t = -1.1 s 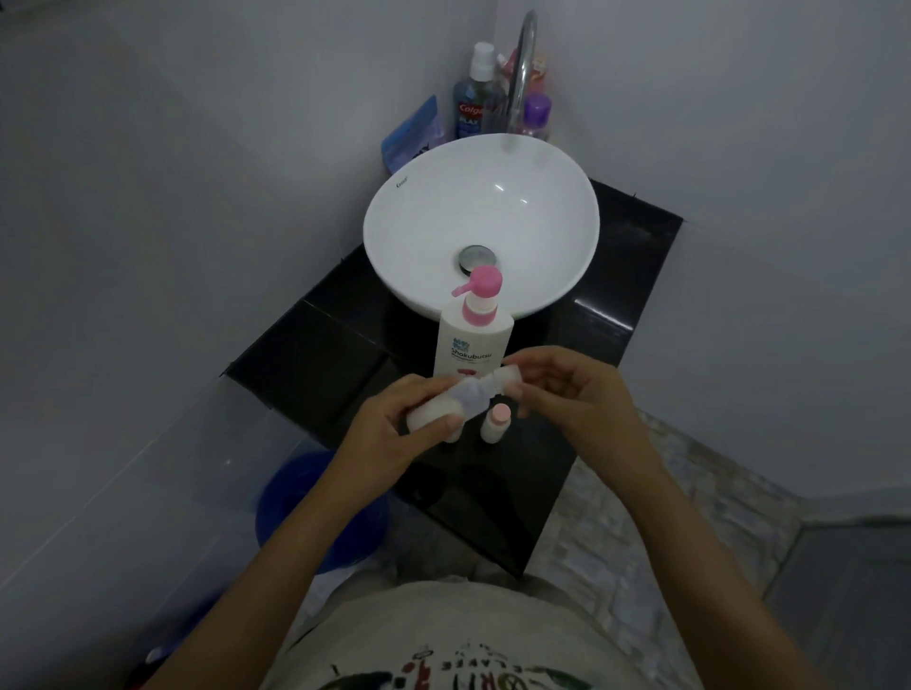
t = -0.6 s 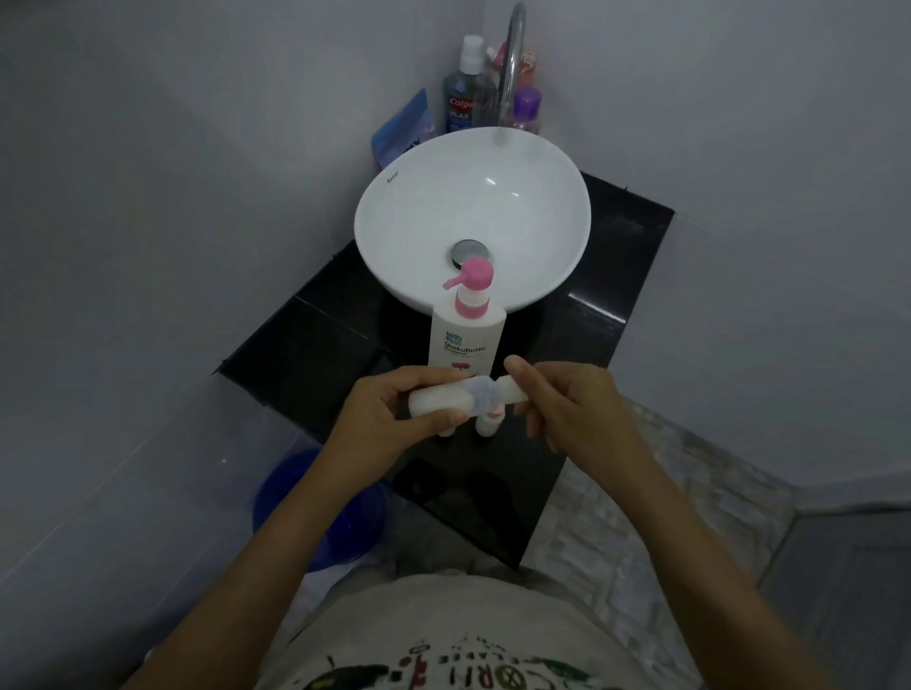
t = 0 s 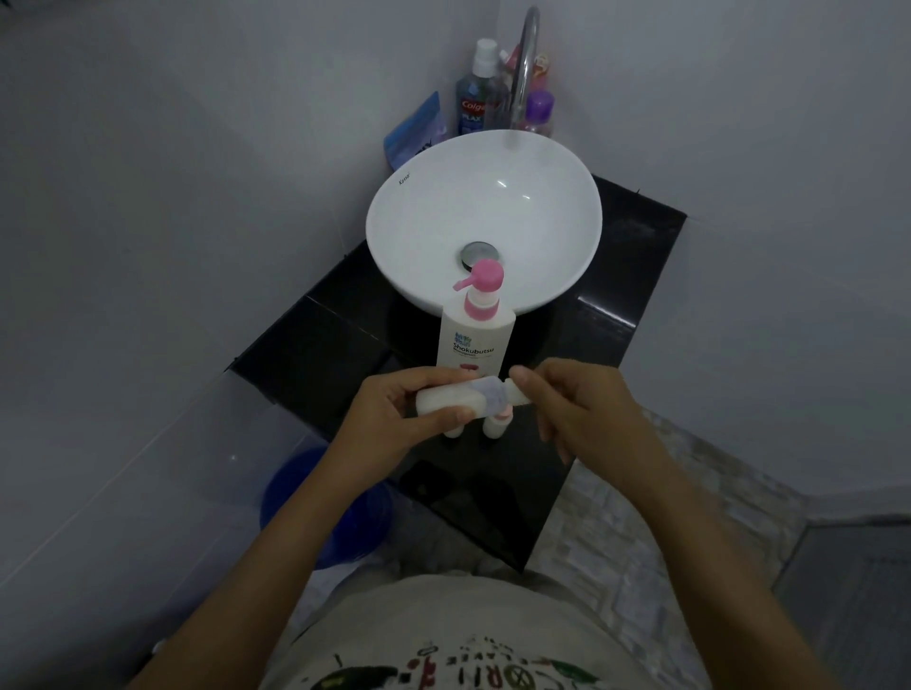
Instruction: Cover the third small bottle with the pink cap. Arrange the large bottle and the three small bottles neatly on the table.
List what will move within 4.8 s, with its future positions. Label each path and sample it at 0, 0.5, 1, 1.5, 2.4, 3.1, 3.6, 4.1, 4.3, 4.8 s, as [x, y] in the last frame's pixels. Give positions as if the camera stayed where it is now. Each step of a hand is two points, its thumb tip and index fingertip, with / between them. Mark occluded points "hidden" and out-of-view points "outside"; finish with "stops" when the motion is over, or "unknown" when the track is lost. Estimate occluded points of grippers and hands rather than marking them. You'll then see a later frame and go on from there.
large white bottle with pink pump: [475, 336] [475, 336] [475, 336] [475, 336] [475, 335] [336, 287] [254, 290] [247, 291] stops
small bottle with white cap: [467, 398] [466, 398] [458, 402] [420, 408] [424, 416] stops
left hand: [466, 413]/[474, 374] [462, 413]/[470, 374] [455, 419]/[460, 377] [426, 424]/[421, 385] [452, 367]/[452, 328] [338, 322]/[314, 298] [265, 317]/[235, 308] [257, 321]/[227, 311] [237, 361]/[227, 356] [432, 436]/[427, 393]
right hand: [513, 371]/[518, 402] [507, 394]/[506, 382] [506, 381]/[501, 388] [503, 388]/[504, 388] [491, 366]/[496, 336] [370, 313]/[360, 288] [288, 302]/[270, 280] [282, 298]/[283, 265] [348, 298]/[352, 290] [455, 435]/[457, 400]

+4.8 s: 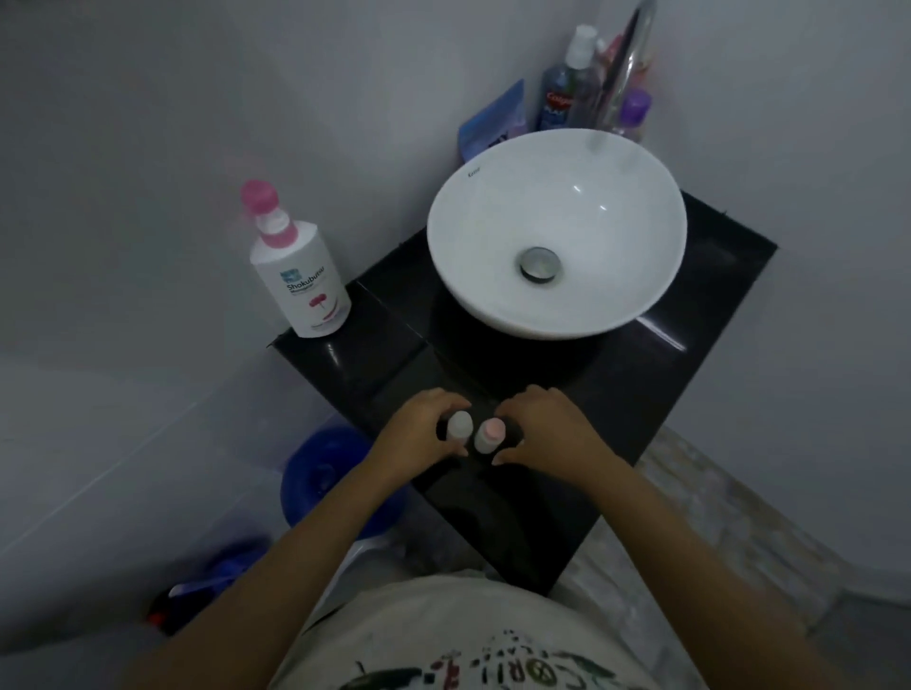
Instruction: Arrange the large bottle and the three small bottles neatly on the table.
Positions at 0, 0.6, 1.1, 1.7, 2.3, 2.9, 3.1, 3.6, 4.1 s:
small bottle with white cap: [458, 430] [396, 385] [317, 342] [326, 343] stops
small bottle with pink cap: [490, 435] [446, 396] [349, 325] stops
small bottle with pink cap: [534, 447] [534, 447] [534, 447] [534, 447] [534, 447] [537, 446] [526, 431] [384, 321] [370, 314]
left hand: [466, 454]/[466, 406] [403, 397]/[397, 371] [331, 351]/[315, 337] [333, 350]/[321, 333] [334, 386]/[320, 376] [416, 477]/[410, 438] [416, 478]/[412, 439] [420, 483]/[414, 440] [418, 475]/[414, 436]
right hand: [490, 459]/[497, 420] [444, 404]/[454, 388] [344, 328]/[356, 317] [343, 332]/[353, 323] [404, 339]/[412, 318] [525, 454]/[541, 434] [517, 434]/[531, 431] [379, 328]/[387, 321] [366, 327]/[375, 315]

